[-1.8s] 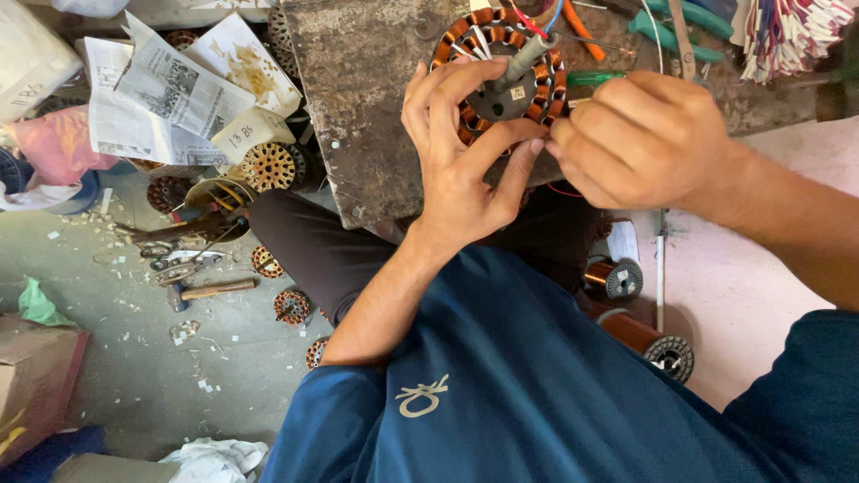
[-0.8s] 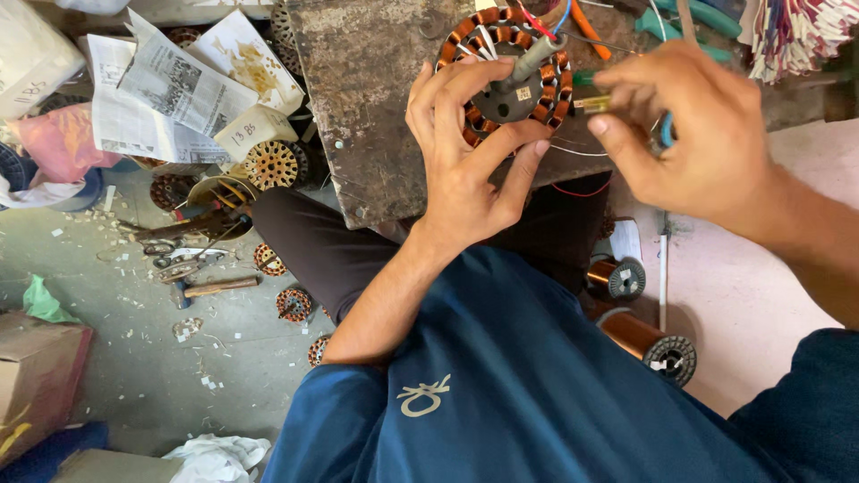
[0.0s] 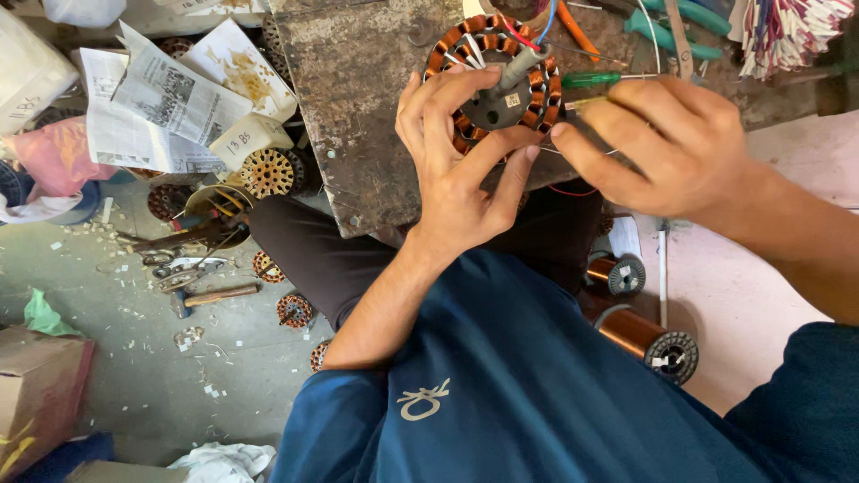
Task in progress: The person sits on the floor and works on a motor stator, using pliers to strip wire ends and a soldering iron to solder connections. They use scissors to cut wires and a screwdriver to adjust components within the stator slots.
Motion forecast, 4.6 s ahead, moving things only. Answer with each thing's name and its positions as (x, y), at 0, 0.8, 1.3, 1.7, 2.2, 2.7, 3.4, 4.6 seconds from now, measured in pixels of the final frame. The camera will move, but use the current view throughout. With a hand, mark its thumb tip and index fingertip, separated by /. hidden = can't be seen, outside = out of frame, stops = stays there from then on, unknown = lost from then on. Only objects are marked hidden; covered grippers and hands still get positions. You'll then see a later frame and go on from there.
thin white wire: (613, 152) (627, 147) (622, 151) (633, 143) (672, 83) (676, 84) (679, 84) (676, 91)
right hand: (583, 136)/(570, 124) (564, 150)/(548, 138) (557, 140)/(563, 144) (584, 126)/(587, 118) (570, 151)/(571, 132) (569, 143)/(571, 126) (567, 136)/(578, 127) (578, 141)/(586, 133)

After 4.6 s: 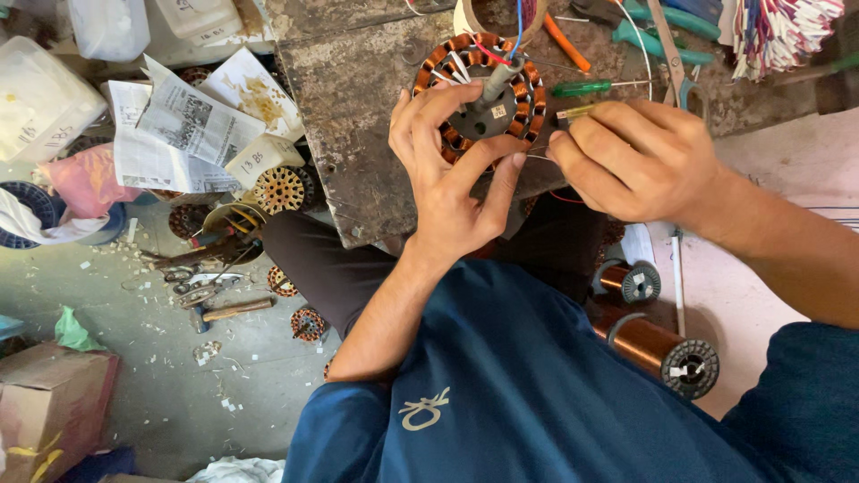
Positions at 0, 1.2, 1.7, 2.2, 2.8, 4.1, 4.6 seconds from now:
thin white wire: (650, 94) (648, 99) (653, 90) (654, 96) (650, 95) (651, 112) (644, 114)
right hand: (560, 145)/(567, 138) (563, 144)/(568, 136) (564, 146)/(566, 132) (554, 139)/(561, 133) (557, 149)/(566, 137) (527, 164)/(535, 135) (525, 137)/(539, 137)

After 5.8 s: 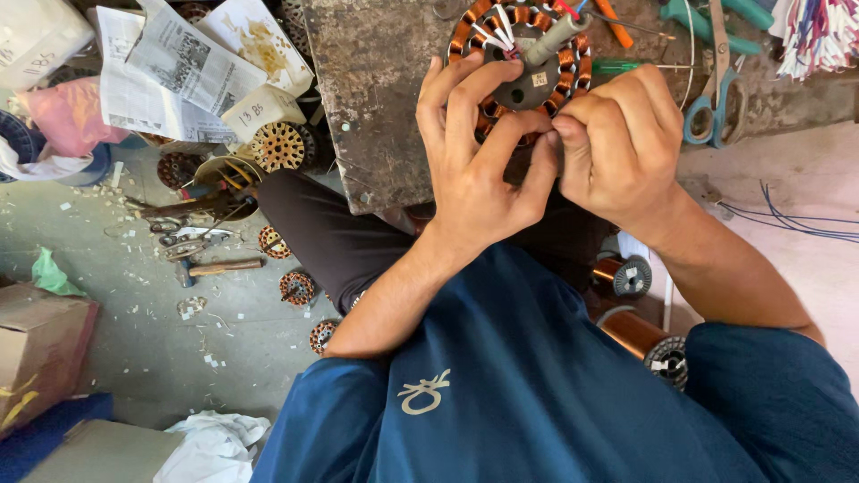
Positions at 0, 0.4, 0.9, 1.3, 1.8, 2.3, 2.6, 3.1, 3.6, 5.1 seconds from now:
thin white wire: (686, 97) (684, 76) (684, 79) (682, 72) (684, 75) (680, 97) (649, 136) (688, 76) (661, 131) (697, 61)
right hand: (553, 109)/(573, 111) (566, 110)/(602, 113) (554, 117)/(569, 112) (558, 106)/(584, 109) (557, 120)/(571, 114) (556, 117)/(575, 114) (591, 105)/(613, 100) (564, 112)/(581, 105) (598, 111)/(613, 100) (554, 124)/(573, 111)

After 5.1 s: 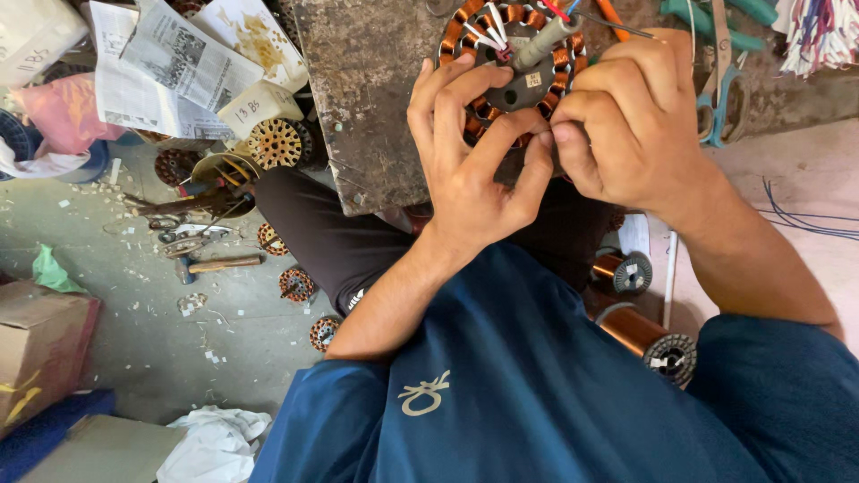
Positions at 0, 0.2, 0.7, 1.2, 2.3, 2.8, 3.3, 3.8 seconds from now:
copper-wound motor stator: (514, 67) (516, 67) (514, 68) (515, 71) (508, 90) stops
blue-handled scissors: (723, 47) (723, 47) (723, 47) (793, 56) (608, 226) (611, 221) (670, 210) (752, 61)
thin white wire: (693, 54) (695, 23) (667, 124) (667, 124) (661, 130) (665, 134) stops
left hand: (541, 140)/(537, 121) (542, 140)/(538, 122) (546, 134)/(544, 125) (562, 125)/(556, 112) (539, 132)/(539, 122) (539, 136)/(540, 127) (542, 143)/(539, 126) (535, 134)/(531, 127)
right hand: (548, 120)/(567, 106) (548, 122)/(572, 105) (734, 87)/(750, 89) (710, 114)/(739, 96) (602, 276)/(608, 235) (599, 271)/(608, 229) (646, 228)/(660, 198) (750, 105)/(774, 100)

